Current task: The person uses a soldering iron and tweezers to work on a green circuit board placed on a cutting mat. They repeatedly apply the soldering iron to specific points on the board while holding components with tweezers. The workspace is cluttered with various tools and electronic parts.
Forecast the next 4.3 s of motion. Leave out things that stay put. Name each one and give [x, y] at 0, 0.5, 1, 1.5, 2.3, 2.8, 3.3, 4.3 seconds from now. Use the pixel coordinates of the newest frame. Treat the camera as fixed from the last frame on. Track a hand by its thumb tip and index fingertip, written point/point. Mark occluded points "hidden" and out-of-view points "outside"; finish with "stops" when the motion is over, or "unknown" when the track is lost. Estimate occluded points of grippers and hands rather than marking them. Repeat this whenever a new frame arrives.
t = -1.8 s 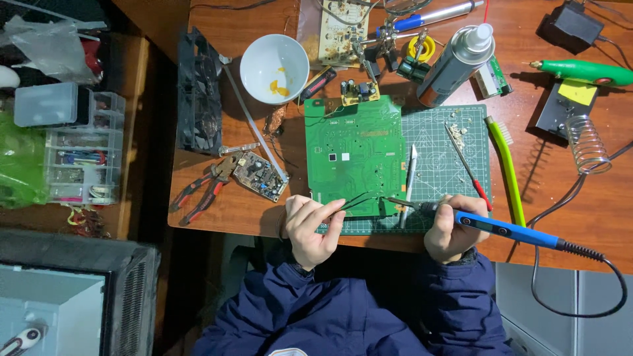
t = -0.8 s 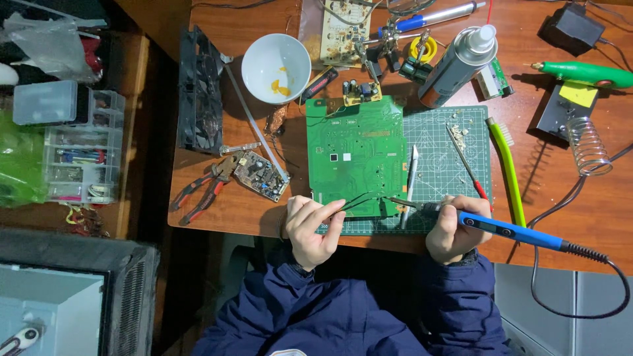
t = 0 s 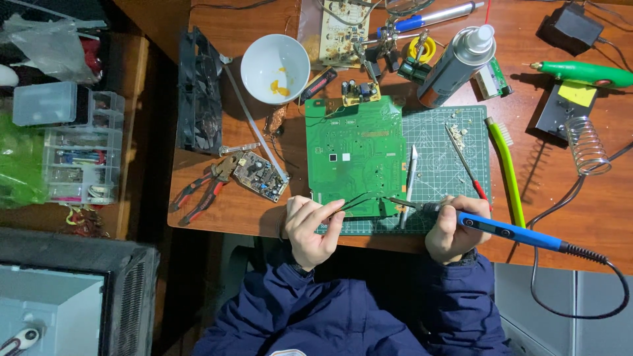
blue soldering iron: [485, 223] [482, 224] [479, 221] [481, 223] [500, 232] [520, 238] [523, 237] [516, 229]
black tweezers: [348, 205] [348, 205] [349, 206] [348, 206] [345, 211] [358, 200] [371, 197] [371, 187]
left hand: [342, 211]/[344, 202] [342, 212]/[344, 203] [343, 213]/[344, 203] [342, 212]/[344, 203] [341, 216]/[343, 208] [360, 202]/[353, 200] [367, 204]/[366, 193] [369, 192]/[367, 185]
right hand: [452, 204]/[452, 210] [448, 202]/[450, 210] [447, 201]/[449, 207] [450, 204]/[450, 208] [483, 218]/[477, 216] [516, 236]/[517, 219] [513, 228]/[507, 215] [509, 219]/[495, 207]

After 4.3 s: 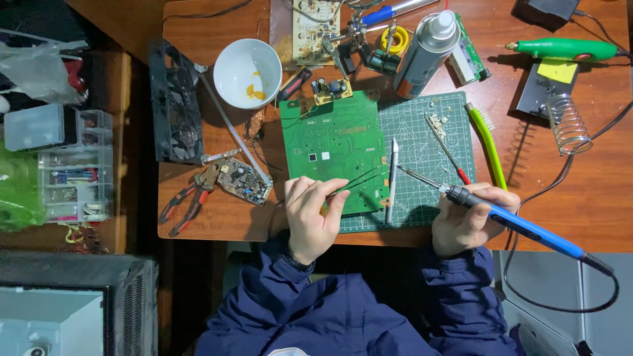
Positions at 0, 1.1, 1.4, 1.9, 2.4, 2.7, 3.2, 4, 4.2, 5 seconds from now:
blue soldering iron: [500, 215] [467, 205] [496, 215] [501, 234] [510, 229] [506, 227] [507, 226] [506, 227] [505, 227] [482, 232]
black tweezers: [349, 184] [334, 211] [331, 210] [359, 194] [395, 169] [398, 165] [397, 165] [376, 183] [358, 190] [336, 204]
left hand: [347, 189]/[345, 183] [324, 218]/[327, 209] [319, 213]/[326, 205] [354, 200]/[356, 192] [399, 168]/[396, 165] [402, 166]/[397, 164] [399, 167]/[395, 166] [382, 179]/[379, 174] [363, 190]/[363, 183] [334, 211]/[335, 203]
right hand: [492, 205]/[478, 194] [430, 193]/[431, 192] [471, 197]/[464, 197] [488, 227]/[492, 211] [499, 223]/[501, 206] [497, 220]/[496, 203] [497, 218]/[496, 201] [500, 220]/[497, 202] [499, 219]/[494, 202] [455, 214]/[456, 211]

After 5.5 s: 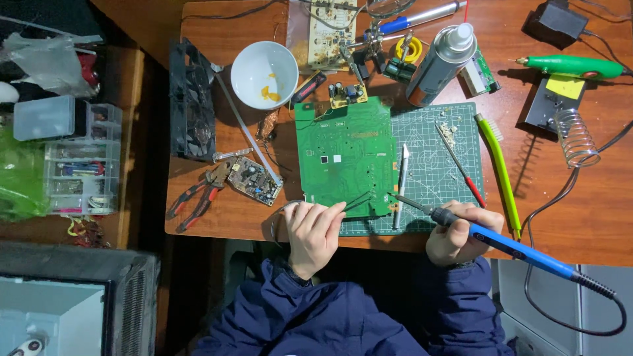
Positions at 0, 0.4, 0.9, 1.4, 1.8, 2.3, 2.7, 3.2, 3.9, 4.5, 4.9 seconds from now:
blue soldering iron: [490, 238] [486, 236] [476, 233] [472, 232] [469, 231] stops
right hand: [464, 220]/[463, 216] [458, 222]/[459, 218] [447, 219]/[449, 218] [441, 218]/[443, 216] [436, 215]/[439, 212] stops

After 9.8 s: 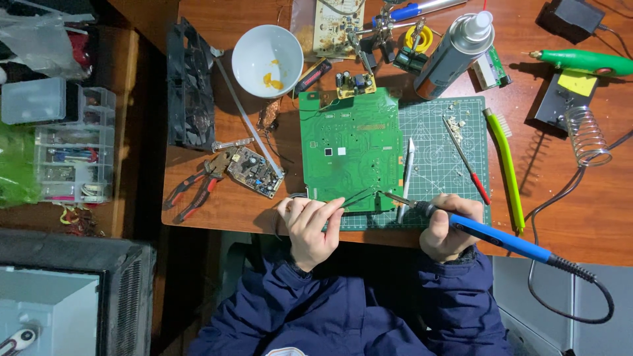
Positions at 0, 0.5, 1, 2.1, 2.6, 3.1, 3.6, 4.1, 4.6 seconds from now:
blue soldering iron: [471, 227] [472, 231] [471, 232] [469, 234] [464, 234] [465, 239] [464, 239] [477, 236] [472, 241]
black tweezers: [347, 201] [346, 202] [346, 201] [346, 200] [346, 201] [347, 201] [346, 201] [345, 203] [336, 193]
left hand: [342, 208]/[345, 199] [342, 208]/[345, 199] [341, 207]/[345, 199] [341, 209]/[344, 199] [341, 208]/[343, 199] [341, 207]/[345, 199] [341, 207]/[344, 198] [340, 209]/[344, 200] [332, 199]/[334, 190]
right hand: [438, 213]/[443, 208] [440, 216]/[443, 211] [439, 216]/[444, 212] [439, 218]/[441, 215] [434, 216]/[440, 213] [436, 226]/[440, 218] [435, 224]/[439, 217] [455, 225]/[455, 205] [435, 219]/[449, 210]

